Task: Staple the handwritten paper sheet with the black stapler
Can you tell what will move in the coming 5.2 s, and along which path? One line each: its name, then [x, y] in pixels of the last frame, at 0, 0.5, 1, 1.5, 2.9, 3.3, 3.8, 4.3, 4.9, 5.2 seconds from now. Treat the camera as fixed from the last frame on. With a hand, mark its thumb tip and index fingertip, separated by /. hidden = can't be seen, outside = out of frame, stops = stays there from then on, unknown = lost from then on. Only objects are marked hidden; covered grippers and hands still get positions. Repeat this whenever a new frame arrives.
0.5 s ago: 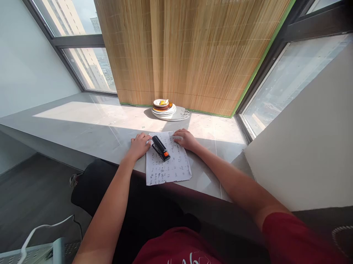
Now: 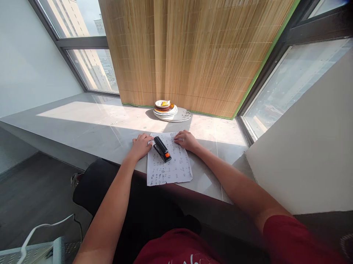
black stapler with orange button: [162, 149] [162, 149] [162, 149] [162, 149] [162, 149] [162, 149] [162, 149] [162, 149] [152, 134] [136, 127]
handwritten paper sheet: [169, 161] [169, 161] [169, 161] [169, 161] [169, 158] [168, 159] [169, 158] [169, 158] [184, 131] [181, 154]
left hand: [151, 142]/[154, 140] [152, 142]/[155, 137] [153, 144]/[158, 141] [151, 146]/[158, 140] [151, 145]/[158, 140] [152, 145]/[158, 141] [151, 145]/[158, 140] [155, 146]/[164, 136] [147, 135]/[148, 131] [135, 131]/[132, 128]
right hand: [174, 141]/[173, 140] [175, 145]/[169, 137] [175, 140]/[174, 141] [173, 140]/[174, 144] [177, 139]/[178, 133] [179, 131]/[181, 129] [174, 140]/[179, 133] [176, 139]/[179, 135] [195, 117]/[195, 115] [167, 162]/[163, 158]

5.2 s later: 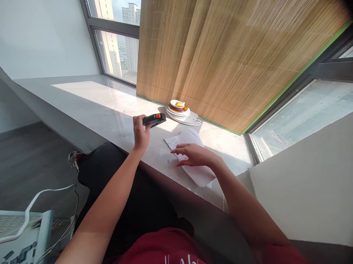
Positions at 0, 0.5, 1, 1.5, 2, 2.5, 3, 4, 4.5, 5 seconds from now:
black stapler with orange button: [154, 120] [154, 120] [156, 121] [159, 123] [164, 130] [165, 130] [164, 130] [161, 127] [158, 124] [148, 120]
handwritten paper sheet: [191, 156] [189, 162] [187, 165] [185, 166] [183, 167] [182, 166] [182, 167] [179, 168] [178, 167] [170, 128]
left hand: [150, 122]/[148, 119] [151, 122]/[148, 119] [152, 123]/[149, 120] [153, 126]/[153, 121] [157, 131]/[160, 127] [158, 131]/[161, 128] [158, 131]/[160, 127] [156, 129]/[157, 125] [153, 126]/[152, 123] [144, 126]/[141, 122]
right hand: [176, 160]/[172, 155] [171, 153]/[172, 139] [168, 151]/[166, 142] [175, 153]/[169, 146] [182, 142]/[178, 137] [208, 133]/[202, 132] [178, 147]/[177, 139] [166, 145]/[163, 136] [174, 138]/[175, 138] [194, 116]/[197, 119]

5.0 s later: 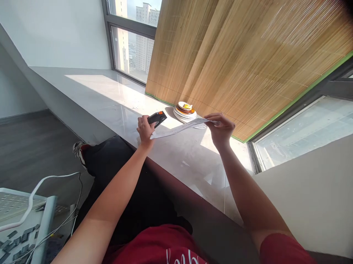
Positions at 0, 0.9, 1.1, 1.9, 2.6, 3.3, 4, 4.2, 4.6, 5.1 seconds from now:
black stapler with orange button: [157, 119] [161, 121] [162, 122] [179, 142] [182, 150] [201, 150] [211, 142] [197, 144] [187, 147] [186, 149]
handwritten paper sheet: [182, 128] [182, 157] [179, 157] [185, 156] [185, 156] [178, 157] [181, 154] stops
left hand: [153, 124]/[151, 119] [158, 124]/[156, 120] [159, 125]/[158, 120] [177, 141]/[179, 138] [170, 142]/[174, 143] [179, 158]/[185, 152] [182, 154]/[191, 152] [182, 143]/[186, 144] [179, 138]/[182, 141] [174, 136]/[180, 137]
right hand: [205, 119]/[207, 122] [200, 150]/[189, 146] [196, 148]/[185, 145] [179, 149]/[178, 141] [183, 157]/[182, 147] [202, 154]/[197, 146] [213, 144]/[213, 133] [199, 145]/[200, 136] [197, 144]/[193, 146] [202, 144]/[198, 154]

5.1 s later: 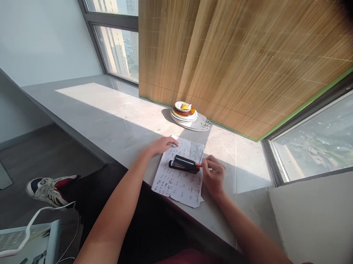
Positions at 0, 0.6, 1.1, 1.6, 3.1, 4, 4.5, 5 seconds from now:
black stapler with orange button: [185, 164] [183, 164] [187, 157] [190, 153] [178, 166] [182, 165] stops
left hand: [171, 146]/[178, 147] [167, 145]/[173, 149] [172, 137]/[176, 136] [174, 139]/[179, 140] [189, 149]/[192, 142] [156, 133]/[160, 129] [167, 134]/[167, 135] [170, 138]/[173, 141]
right hand: [203, 158]/[199, 170] [198, 159]/[196, 164] [192, 163]/[190, 158] [200, 162]/[192, 159] [180, 169]/[179, 153] [209, 154]/[206, 155] [228, 151]/[223, 150] [206, 150]/[203, 142]

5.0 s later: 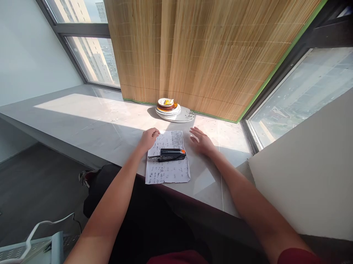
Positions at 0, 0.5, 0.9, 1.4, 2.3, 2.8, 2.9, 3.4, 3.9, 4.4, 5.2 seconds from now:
black stapler with orange button: [171, 155] [171, 155] [171, 155] [173, 157] [178, 161] [175, 157] [179, 151] [183, 149] stops
left hand: [157, 132]/[160, 135] [165, 141]/[171, 138] [165, 141]/[172, 140] [168, 144]/[173, 142] [164, 132]/[169, 131] [165, 132]/[167, 135] [164, 134]/[167, 135] [170, 139]/[169, 139] [171, 144]/[171, 136] [170, 149]/[172, 147] [171, 151]/[171, 151]
right hand: [191, 137]/[188, 132] [181, 148]/[180, 151] [181, 148]/[181, 152] [179, 165]/[184, 159] [188, 132]/[189, 144] [172, 162]/[176, 158] [175, 155]/[180, 153] [179, 152]/[183, 150] stops

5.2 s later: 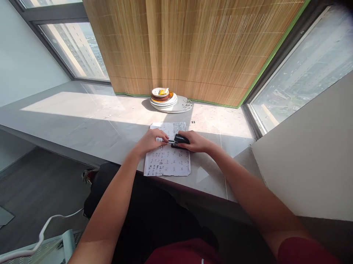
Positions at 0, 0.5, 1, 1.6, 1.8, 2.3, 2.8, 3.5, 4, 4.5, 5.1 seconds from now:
black stapler with orange button: [181, 141] [181, 141] [181, 141] [183, 142] [177, 149] [200, 132] [195, 137] [195, 135] [187, 136] [185, 137] [185, 138]
left hand: [169, 144]/[169, 143] [167, 144]/[168, 143] [168, 142]/[168, 141] [169, 146]/[169, 137] [173, 151]/[172, 142] [172, 146]/[174, 140] [174, 149]/[183, 146] [173, 151]/[187, 146] [177, 153]/[188, 147] stops
right hand: [177, 145]/[182, 142] [178, 145]/[181, 142] [178, 145]/[181, 142] [179, 148]/[181, 145] [175, 154]/[175, 152] [196, 131]/[200, 132] [190, 140]/[191, 139] [190, 136]/[189, 135] [184, 139]/[177, 135] [183, 140]/[176, 136] [184, 140]/[178, 139]

